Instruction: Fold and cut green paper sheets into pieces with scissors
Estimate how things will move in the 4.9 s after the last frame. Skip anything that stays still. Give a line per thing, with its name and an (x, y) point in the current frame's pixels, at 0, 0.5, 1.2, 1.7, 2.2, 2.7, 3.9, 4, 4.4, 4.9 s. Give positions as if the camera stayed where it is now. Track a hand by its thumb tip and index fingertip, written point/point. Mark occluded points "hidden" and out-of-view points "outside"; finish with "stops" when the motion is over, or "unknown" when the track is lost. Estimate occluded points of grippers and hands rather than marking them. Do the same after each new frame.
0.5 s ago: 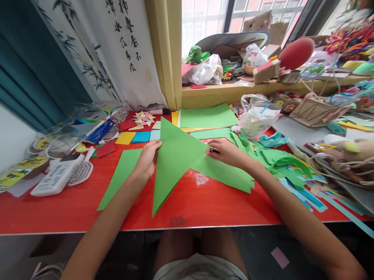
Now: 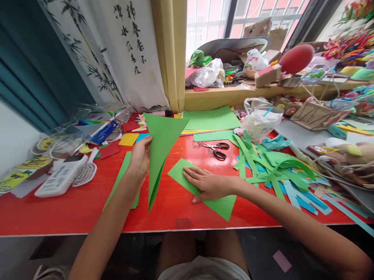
large green paper sheet: (162, 148) (167, 150) (179, 175) (186, 181) (201, 172) (189, 149) (192, 141) (197, 147) (203, 174) (198, 198)
rectangular green paper strip: (203, 191) (167, 199) (157, 180) (161, 183) (161, 175) stops
left hand: (154, 138)/(155, 135) (154, 141)/(155, 139) (168, 148)/(172, 147) (175, 166)/(179, 155) (195, 181)/(198, 151) (167, 140)/(166, 138) (165, 150)/(169, 147) (168, 152)/(174, 150) (184, 164)/(192, 150) (191, 155)/(194, 150)
right hand: (192, 204)/(183, 173) (159, 170)/(154, 169) (198, 165)/(198, 166) (199, 165)/(201, 168) (209, 151)/(208, 158) (214, 148)/(212, 152) (235, 132)/(216, 136) (233, 133)/(214, 136) (214, 149)/(212, 145) (204, 158)/(203, 159)

